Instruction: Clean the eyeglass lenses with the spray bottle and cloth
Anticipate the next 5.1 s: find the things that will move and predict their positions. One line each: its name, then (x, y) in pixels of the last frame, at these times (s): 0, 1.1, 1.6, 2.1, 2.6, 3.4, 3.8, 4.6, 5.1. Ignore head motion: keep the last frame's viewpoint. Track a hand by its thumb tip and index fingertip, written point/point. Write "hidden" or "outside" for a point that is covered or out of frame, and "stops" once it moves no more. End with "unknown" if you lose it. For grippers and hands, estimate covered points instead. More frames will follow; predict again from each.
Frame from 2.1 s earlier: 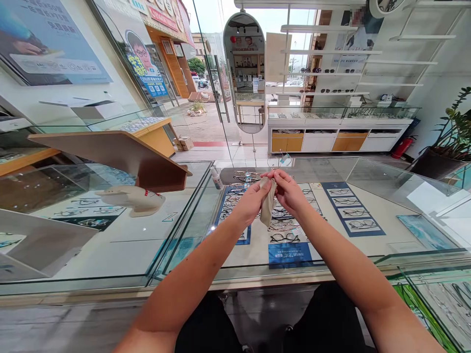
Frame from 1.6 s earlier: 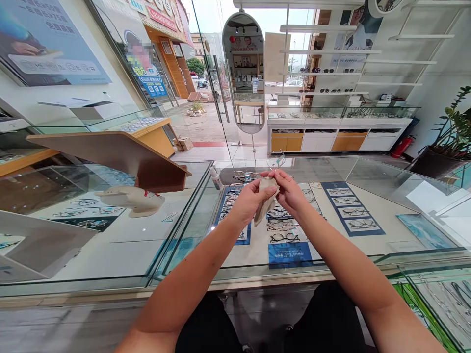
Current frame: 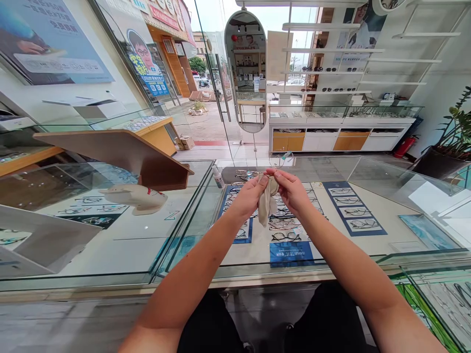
beige cleaning cloth: (266, 199) (269, 189) (262, 188) (263, 192) (256, 188) (255, 189) (255, 188) (258, 186) (256, 190)
thin metal-frame eyeglasses: (274, 173) (275, 171) (270, 167) (277, 169) (265, 177) stops
left hand: (272, 176)/(275, 179) (281, 187)/(278, 179) (272, 176)/(269, 178) (260, 168)/(267, 177) (246, 159)/(257, 169) (250, 162)/(261, 171) (252, 161)/(265, 168) (268, 181)/(266, 178) (269, 177)/(264, 179)
right hand: (274, 172)/(267, 172) (277, 170)/(270, 171) (270, 174)/(259, 171) (280, 169)/(275, 170) (268, 183)/(264, 188) (264, 188)/(261, 194) (264, 187)/(261, 193) (267, 186)/(266, 191) (263, 188)/(261, 194)

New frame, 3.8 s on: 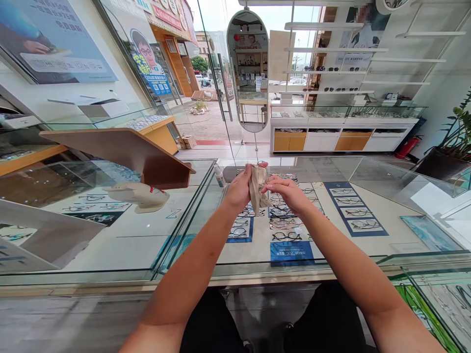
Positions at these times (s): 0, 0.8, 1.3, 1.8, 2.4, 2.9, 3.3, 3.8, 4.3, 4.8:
left hand: (254, 160)/(266, 167) (270, 180)/(268, 177) (271, 176)/(265, 178) (268, 177)/(266, 172) (274, 178)/(265, 178) (262, 170)/(262, 184) (275, 187)/(268, 179) (263, 170)/(265, 182) (265, 169)/(261, 183) (248, 163)/(260, 161)
right hand: (265, 186)/(262, 192) (269, 185)/(267, 190) (265, 187)/(263, 193) (265, 188)/(262, 194) (266, 188)/(264, 194) (271, 190)/(268, 197) (271, 189)/(270, 195) (272, 188)/(272, 195) (263, 192)/(263, 199) (271, 180)/(269, 186)

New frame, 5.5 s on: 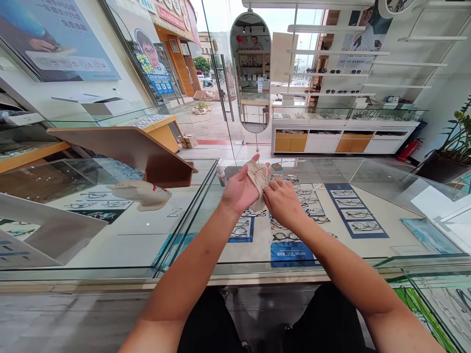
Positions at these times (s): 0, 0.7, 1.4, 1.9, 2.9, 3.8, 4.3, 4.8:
beige cleaning cloth: (258, 181) (235, 168) (225, 180) (217, 146) (207, 120) (211, 123) (210, 122) (209, 120)
thin metal-frame eyeglasses: (268, 176) (274, 176) (276, 178) (271, 137) (270, 97) (272, 100) (269, 101) (267, 102)
left hand: (248, 163)/(259, 154) (243, 157)/(247, 162) (277, 183)/(265, 165) (259, 141)/(225, 117) (253, 117)/(225, 87) (250, 114)/(231, 93) (254, 114)/(230, 94) (255, 116)/(229, 90)
right hand: (264, 193)/(265, 196) (280, 179)/(277, 190) (292, 167)/(286, 180) (288, 156)/(302, 128) (298, 121)/(312, 82) (303, 118)/(314, 88) (298, 120)/(305, 97) (297, 122)/(306, 98)

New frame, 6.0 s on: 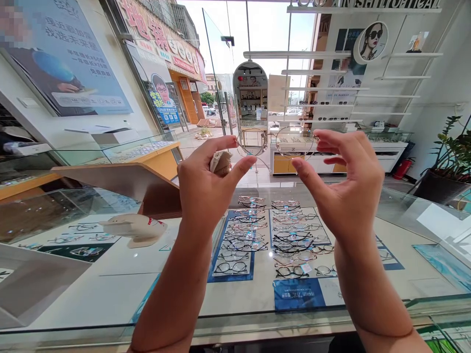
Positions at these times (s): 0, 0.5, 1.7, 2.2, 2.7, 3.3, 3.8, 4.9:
beige cleaning cloth: (221, 163) (220, 163) (220, 162) (217, 162) (221, 171) (224, 171) (221, 169) (243, 192)
left hand: (256, 156)/(239, 142) (256, 156)/(239, 144) (258, 157)/(237, 144) (256, 154)/(229, 135) (256, 159)/(224, 133) (260, 161)/(229, 136) (265, 159)/(227, 130) (247, 147)/(237, 141)
right hand: (299, 159)/(307, 135) (299, 160)/(308, 138) (292, 160)/(308, 131) (291, 163)/(305, 131) (321, 146)/(310, 132) (320, 142)/(314, 131) (317, 144)/(312, 134) (301, 153)/(293, 141)

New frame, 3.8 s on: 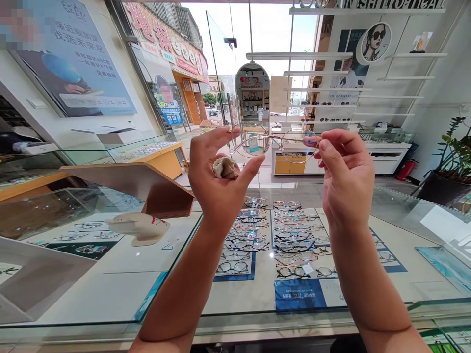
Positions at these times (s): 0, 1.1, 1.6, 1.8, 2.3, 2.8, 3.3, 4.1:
beige cleaning cloth: (225, 169) (246, 191) (257, 209) (253, 216) (225, 200) (209, 229) stops
thin metal-frame eyeglasses: (274, 142) (274, 146) (273, 156) (275, 151) (250, 251) (250, 238) (253, 235) (254, 232)
left hand: (268, 159)/(231, 131) (250, 148)/(240, 142) (267, 158)/(272, 164) (272, 162)/(276, 172) (237, 202)/(233, 204) (245, 244)/(248, 245) (247, 240)/(245, 242) (242, 243)/(241, 239)
right hand: (319, 145)/(315, 135) (303, 153)/(295, 142) (278, 170)/(272, 169) (284, 168)/(277, 170) (243, 252)/(249, 255) (239, 270)/(242, 272) (242, 268)/(244, 273) (244, 261)/(249, 264)

